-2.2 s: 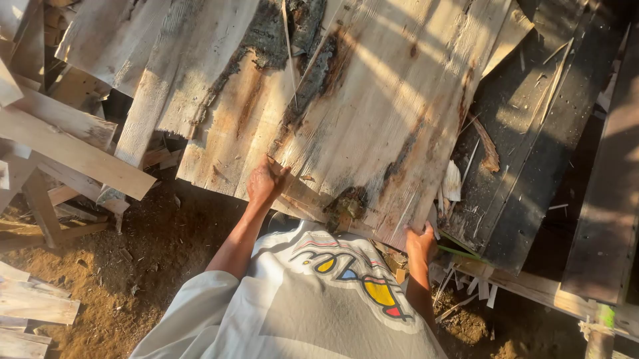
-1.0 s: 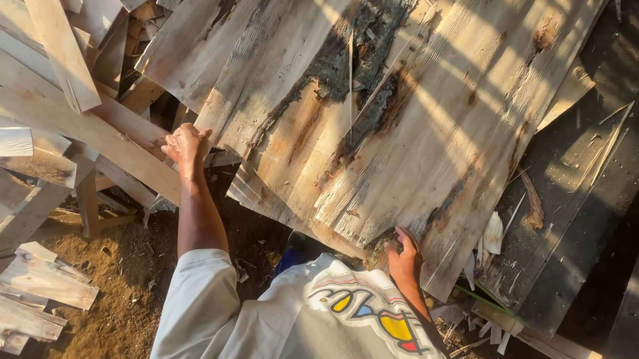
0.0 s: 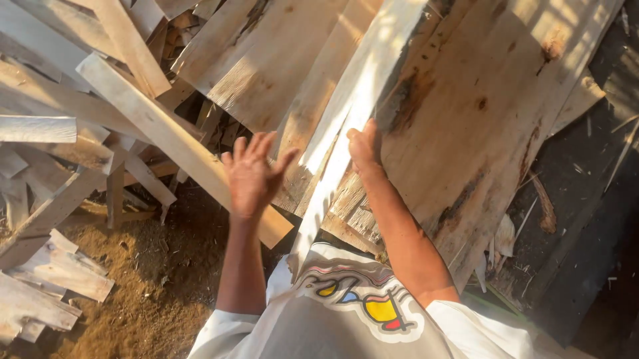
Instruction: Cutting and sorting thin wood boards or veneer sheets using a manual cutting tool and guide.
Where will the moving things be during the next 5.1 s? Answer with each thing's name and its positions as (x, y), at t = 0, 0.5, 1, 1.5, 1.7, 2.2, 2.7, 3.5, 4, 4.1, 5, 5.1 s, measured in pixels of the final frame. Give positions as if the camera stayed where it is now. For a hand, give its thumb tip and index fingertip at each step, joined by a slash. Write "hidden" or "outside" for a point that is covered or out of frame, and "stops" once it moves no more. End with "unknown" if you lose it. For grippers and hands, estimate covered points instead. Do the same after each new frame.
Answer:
long pale veneer sheets with ragged bark edge: (361, 92) (377, 108) (364, 104) (376, 100) (425, 101) (512, 127) (494, 157) (565, 180) (501, 185) (496, 188) (494, 204) (495, 207)
long narrow veneer strip: (180, 148) (136, 144) (127, 161) (61, 73) (61, 73) hidden hidden hidden hidden hidden hidden hidden
left hand: (296, 153)/(271, 131) (246, 177)/(235, 173) (142, 177)/(151, 181) (329, 181)/(308, 150) (351, 166)/(355, 151) (442, 202)/(454, 198) (406, 219)/(415, 210) (462, 260)/(469, 229) (421, 260)/(417, 246) (419, 266)/(418, 250) (418, 266)/(418, 252) (425, 257)/(424, 236)
right hand: (350, 136)/(364, 121) (367, 140)/(376, 139) (352, 149)/(361, 146) (361, 127)/(364, 122) (408, 130)/(413, 111) (509, 148)/(531, 134) (438, 218)/(465, 211) (496, 270)/(491, 279) (445, 290)/(457, 279) (430, 283)/(447, 275) (441, 283)/(436, 279) (445, 283)/(437, 282)

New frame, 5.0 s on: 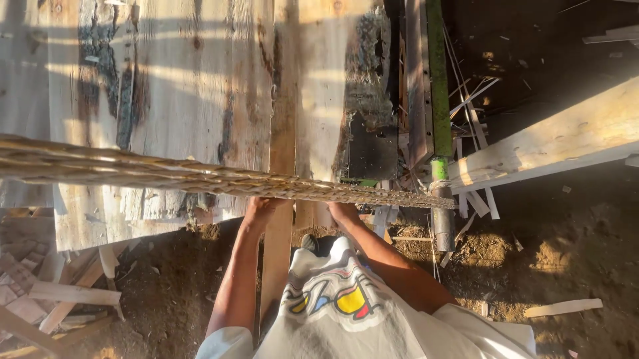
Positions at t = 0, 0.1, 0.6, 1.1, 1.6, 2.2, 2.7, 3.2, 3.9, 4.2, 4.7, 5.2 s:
long pale veneer sheets with ragged bark edge: (312, 100) (315, 101) (324, 100) (337, 92) (343, 104) (348, 110) (342, 95) (334, 86) (347, 91) (349, 87) (357, 81) (363, 70)
green cutter blade lever with rope-tied metal handle: (435, 85) (435, 85) (423, 87) (412, 78) (424, 88) (408, 105) (424, 87) (427, 91) (428, 82) (428, 82) (423, 82) (417, 81)
left hand: (285, 200)/(282, 188) (286, 188)/(278, 171) (297, 189)/(287, 162) (317, 181)/(310, 164) (324, 172)/(315, 146) (329, 165)/(324, 152) (320, 144)/(322, 134) (334, 120)/(341, 108) (341, 153)/(320, 141) (345, 148)/(338, 140) (350, 135)/(339, 123) (354, 111)/(338, 96)
right hand: (322, 196)/(321, 195) (325, 193)/(323, 197) (442, 209)/(421, 207) (402, 218)/(409, 214) (412, 214)/(428, 185) (390, 221)/(399, 210) (411, 210)/(416, 200) (413, 208)/(417, 199) (381, 224)/(386, 212) (380, 224)/(385, 212) (409, 212)/(419, 187) (406, 212)/(418, 189)

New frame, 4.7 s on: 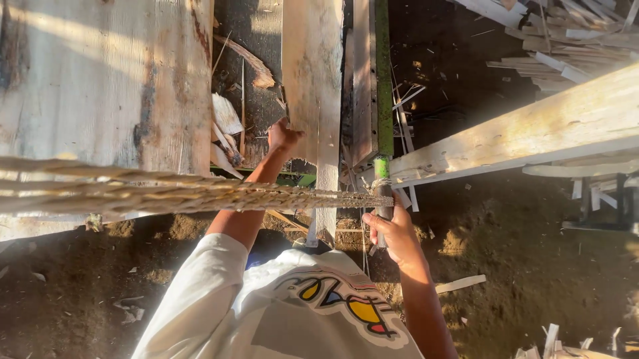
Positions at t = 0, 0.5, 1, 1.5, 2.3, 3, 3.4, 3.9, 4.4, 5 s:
long pale veneer sheets with ragged bark edge: (313, 75) (319, 64) (318, 70) (317, 67) (297, 90) (295, 105) (303, 99) (315, 89) (316, 66) (302, 68)
green cutter blade lever with rope-tied metal handle: (380, 85) (375, 83) (369, 84) (355, 91) (374, 92) (405, 95) stops
left hand: (305, 132)/(293, 118) (308, 106)/(292, 89) (308, 104)/(293, 89) (305, 106)/(299, 95) (286, 116)/(280, 114) (289, 119)/(287, 113) (300, 117)/(288, 89) (346, 161)/(342, 135) (347, 112)/(319, 88) (286, 57)/(285, 40)
right hand: (367, 216)/(375, 190) (363, 215)/(374, 191) (358, 214)/(372, 190) (337, 219)/(343, 215) (365, 206)/(364, 193) (338, 225)/(336, 222) (338, 228)/(336, 227) (340, 233)/(344, 225) (328, 224)/(332, 202) (327, 225)/(332, 207)

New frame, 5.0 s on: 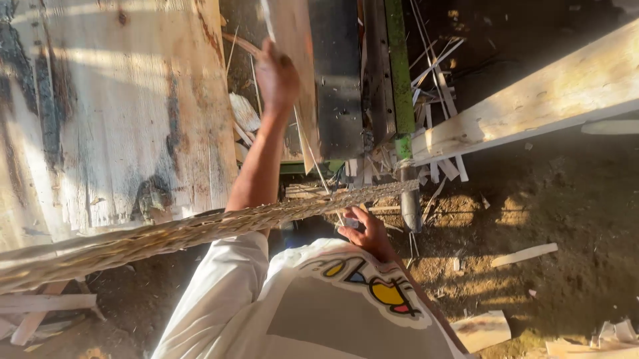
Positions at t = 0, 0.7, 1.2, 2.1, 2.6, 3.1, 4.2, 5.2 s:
long pale veneer sheets with ragged bark edge: (295, 65) (159, 133) (180, 108) (191, 93) (241, 70) (311, 99) (318, 91) (330, 85)
green cutter blade lever with rope-tied metal handle: (397, 72) (388, 85) (380, 90) (380, 85) (386, 69) (389, 88) (388, 81) (389, 90)
left hand: (279, 55)/(275, 37) (244, 129)/(248, 127) (254, 110)/(255, 111) (270, 103)/(273, 102) (252, 96)/(249, 88) (300, 162)/(287, 144) (303, 149)/(287, 120) (312, 111)/(298, 81)
right hand: (341, 226)/(346, 206) (391, 207)/(393, 175) (381, 203)/(388, 180) (375, 204)/(383, 192) (381, 194)/(390, 181) (381, 194)/(391, 174) (378, 197)/(388, 173) (379, 189)/(388, 169)

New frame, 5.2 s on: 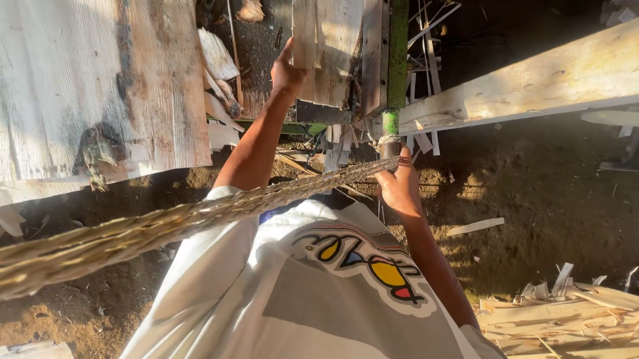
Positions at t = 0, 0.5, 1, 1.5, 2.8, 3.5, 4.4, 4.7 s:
long pale veneer sheets with ragged bark edge: (326, 45) (330, 33) (318, 22) (307, 38) (310, 77) (308, 73) (298, 70) (307, 59)
green cutter blade lever with rope-tied metal handle: (395, 58) (381, 54) (384, 38) (395, 31) (402, 28) stops
left hand: (304, 73)/(290, 35) (301, 79)/(294, 44) (302, 86)/(285, 53) (283, 155)/(280, 133) (237, 93)/(232, 87) (281, 118)/(279, 112) (326, 111)/(305, 95) (304, 162)/(296, 151)
right hand: (376, 168)/(387, 147) (360, 170)/(365, 162) (370, 179)/(380, 164) (392, 178)/(375, 165) (342, 220)/(341, 205) (337, 208)/(343, 212) (327, 190)/(323, 177) (339, 184)/(342, 166)

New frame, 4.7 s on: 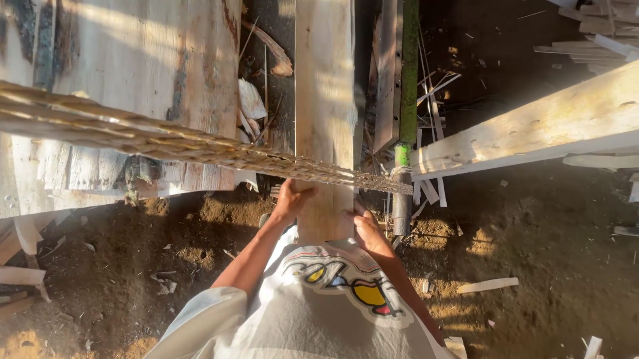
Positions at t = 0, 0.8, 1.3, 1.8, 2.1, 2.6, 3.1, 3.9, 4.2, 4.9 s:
long pale veneer sheets with ragged bark edge: (326, 105) (347, 79) (347, 87) (346, 87) (346, 82) (345, 88) (344, 89) (299, 93) (273, 96) (227, 34)
green cutter blade lever with rope-tied metal handle: (406, 78) (401, 75) (409, 78) (387, 92) (401, 80) (393, 88) (378, 99) (391, 76) (406, 58) (406, 58)
left hand: (316, 190)/(309, 182) (336, 122)/(326, 106) (336, 115)/(329, 100) (336, 120)/(326, 109) (334, 118)/(323, 104) (334, 118)/(325, 103) (331, 116)/(324, 108) (273, 140)/(268, 107) (202, 167)/(215, 123) (256, 163)/(255, 149)
right hand: (346, 213)/(350, 198) (380, 196)/(394, 172) (396, 197)/(404, 171) (370, 204)/(376, 190) (382, 198)/(393, 192) (374, 201)/(387, 189) (360, 207)/(368, 205) (386, 195)/(375, 188) (323, 150)/(350, 126) (259, 25)/(262, 29)

